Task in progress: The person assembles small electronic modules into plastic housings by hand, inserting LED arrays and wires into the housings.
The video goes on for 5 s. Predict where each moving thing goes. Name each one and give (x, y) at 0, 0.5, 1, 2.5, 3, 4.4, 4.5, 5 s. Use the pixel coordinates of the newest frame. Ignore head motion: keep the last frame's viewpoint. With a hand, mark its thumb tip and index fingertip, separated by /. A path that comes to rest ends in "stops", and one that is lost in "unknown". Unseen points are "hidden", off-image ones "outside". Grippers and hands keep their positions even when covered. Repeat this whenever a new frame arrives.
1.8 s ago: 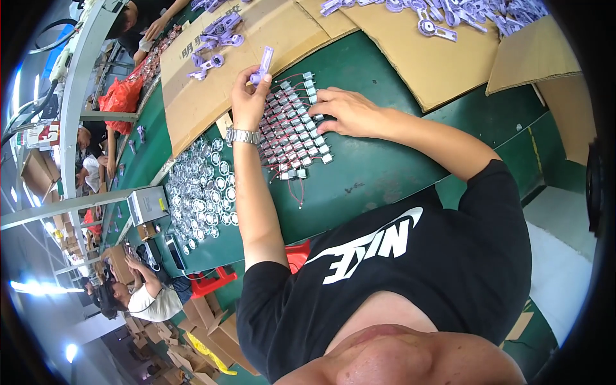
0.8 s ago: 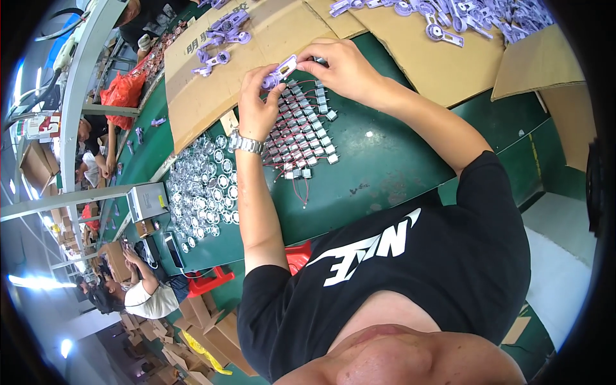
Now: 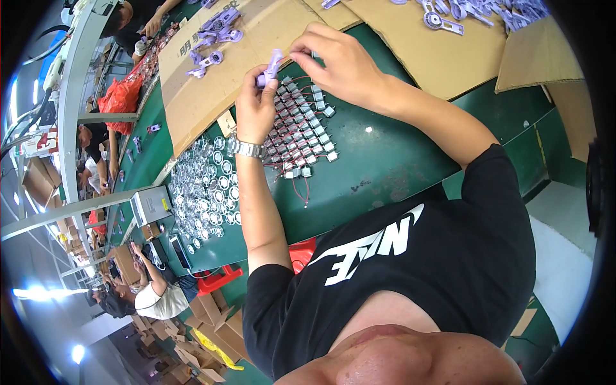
purple plastic housing: (270, 69) (267, 67) (267, 68) (273, 77) (273, 75) (285, 70) (289, 70) (279, 68)
small metal module with wires: (316, 65) (317, 70) (317, 76) (318, 77) hidden (303, 71) (307, 70) (300, 67)
left hand: (275, 80)/(271, 67) (266, 76)/(279, 58) (269, 77)/(279, 59) (286, 86)/(284, 66) (285, 83)/(278, 63) (302, 82)/(289, 65) (303, 82)/(292, 65) (297, 79)/(285, 64)
right hand: (299, 59)/(299, 54) (296, 68)/(298, 61) (296, 76)/(298, 71) (299, 80)/(299, 66) (294, 72)/(299, 62) (310, 75)/(309, 69) (311, 74)/(310, 68) (303, 74)/(301, 65)

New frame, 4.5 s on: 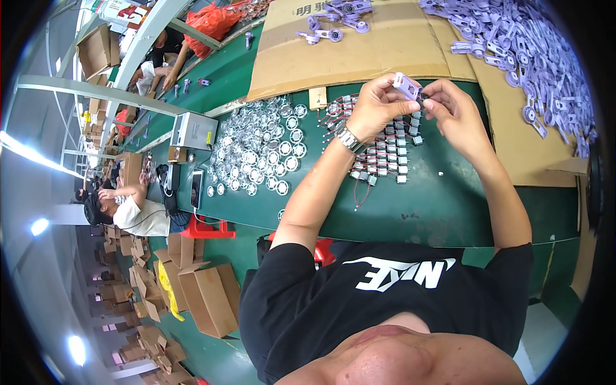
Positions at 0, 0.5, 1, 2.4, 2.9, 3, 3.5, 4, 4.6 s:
purple plastic housing: (408, 88) (402, 81) (402, 94) (400, 96) (384, 74) (343, 44) hidden hidden hidden
purple plastic housing: hidden hidden hidden hidden hidden hidden (463, 47) (466, 51) (452, 62)
small metal module with wires: (423, 97) (419, 91) (418, 103) (416, 105) (400, 84) hidden hidden hidden hidden
left hand: (416, 105)/(412, 85) (413, 99)/(408, 81) (408, 108)/(409, 88) (402, 109)/(407, 89) (381, 80)/(385, 65) (348, 56)/(355, 49) (445, 57)/(441, 47) (453, 58)/(445, 49) (441, 66)/(436, 55)
right hand: (425, 103)/(425, 97) (419, 98)/(420, 90) (425, 107)/(409, 97) (414, 106)/(400, 96) (413, 94)/(405, 84) (414, 103)/(412, 92) (410, 149)/(412, 136) (424, 125)/(421, 118) (429, 121)/(426, 119)

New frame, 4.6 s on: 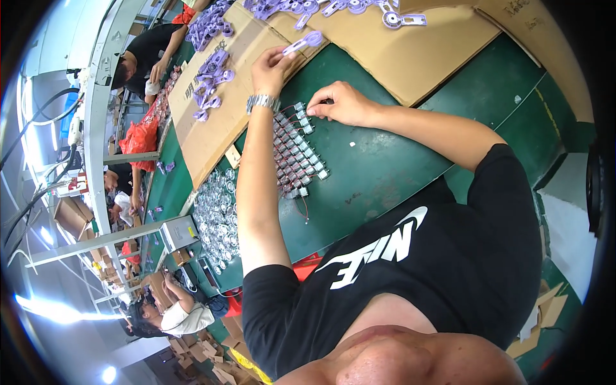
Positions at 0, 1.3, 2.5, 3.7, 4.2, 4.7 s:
purple plastic housing: (302, 43) (300, 104) (307, 107) (307, 109) (301, 109) (233, 90)
small metal module with wires: (311, 112) hidden (319, 100) (323, 105) (318, 105) hidden
left hand: (299, 54)/(290, 49) (295, 112)/(288, 99) (303, 114)/(294, 103) (298, 117)/(291, 105) (294, 117)/(285, 103) (237, 110)/(237, 108)
right hand: (314, 110)/(313, 108) (322, 102)/(315, 92) (324, 106)/(321, 95) (315, 107)/(315, 111) (317, 111)/(308, 107) (321, 115)/(314, 109)

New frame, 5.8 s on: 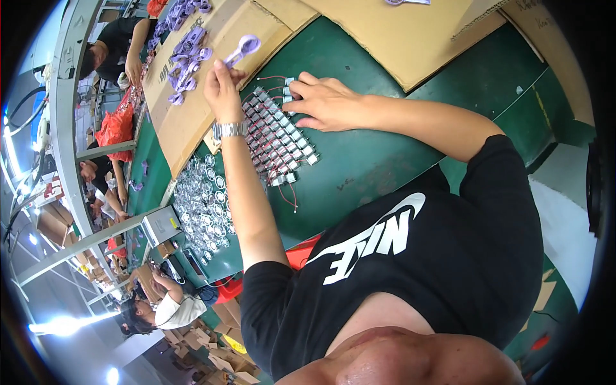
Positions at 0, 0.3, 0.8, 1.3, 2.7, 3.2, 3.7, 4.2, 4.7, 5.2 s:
purple plastic housing: (242, 51) (242, 71) (268, 79) (283, 81) (292, 82) (297, 89) (291, 86) (299, 89) (295, 85) (292, 84)
small metal module with wires: (294, 106) (294, 105) (314, 71) (321, 72) hidden hidden (306, 81) (310, 86) (303, 80) (302, 80)
left hand: (218, 63)/(231, 69) (224, 86)/(233, 86) (242, 85)/(253, 85) (257, 85)/(264, 83) (268, 86)/(275, 86) (275, 87)/(281, 89) (273, 87)/(279, 90) (278, 90)/(280, 88) (274, 88)/(278, 90) (270, 89)/(274, 88)
right hand: (303, 121)/(291, 109) (296, 115)/(296, 101) (300, 80)/(299, 74) (305, 79)/(307, 75) (311, 82)/(308, 72) (323, 81)/(312, 73) (309, 86)/(303, 74) (308, 92)/(293, 84) (301, 88)/(291, 82) (299, 82)/(292, 81)

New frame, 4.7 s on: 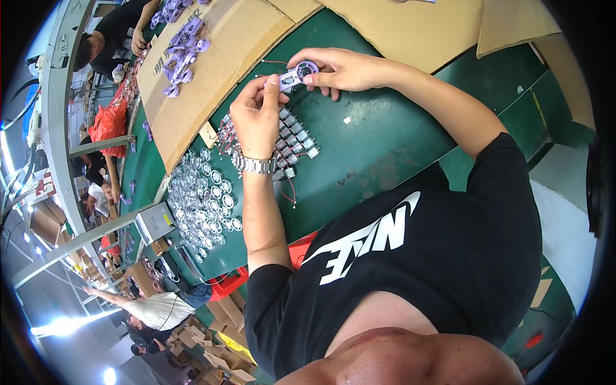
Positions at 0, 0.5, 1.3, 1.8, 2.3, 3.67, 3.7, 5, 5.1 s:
purple plastic housing: (297, 76) (295, 75) (186, 65) (193, 65) stops
purple plastic housing: hidden hidden hidden hidden (250, 31) (259, 79) stops
left hand: (276, 79)/(280, 81) (273, 79)/(276, 78) (200, 67)/(214, 67) outside (246, 38)/(252, 34) (258, 84)/(255, 74) stops
right hand: (305, 80)/(294, 73) (302, 73)/(294, 72) (307, 79)/(298, 69) (307, 121)/(295, 106) (292, 76)/(293, 61) (282, 74)/(281, 69) (284, 76)/(283, 72) (287, 84)/(277, 67) (286, 78)/(280, 63)

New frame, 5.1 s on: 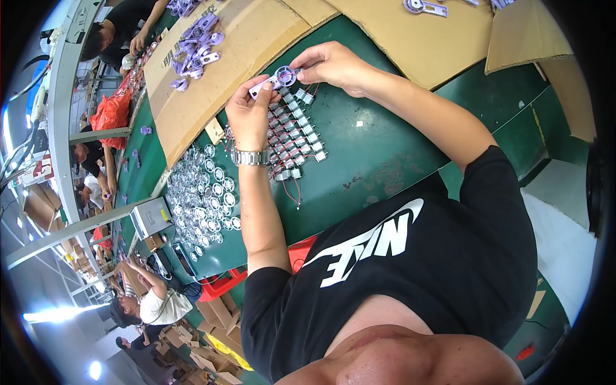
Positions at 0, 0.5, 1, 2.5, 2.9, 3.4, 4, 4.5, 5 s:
purple plastic housing: (273, 82) (278, 80) (271, 81) (288, 82) (281, 79) (279, 81) (200, 62) (218, 50) (218, 50)
left hand: (268, 85)/(267, 77) (275, 84)/(271, 77) (272, 83)/(262, 76) (282, 86)/(276, 78) (275, 86)/(270, 76) (271, 88)/(265, 79) (211, 73)/(177, 73) outside (269, 24)/(269, 24)
right hand: (298, 79)/(292, 64) (295, 84)/(303, 79) (300, 75)/(292, 62) (297, 79)/(289, 76) (297, 81)/(289, 70) (289, 79)/(282, 75) (306, 101)/(308, 74) (313, 101)/(311, 88) (305, 110)/(310, 91)

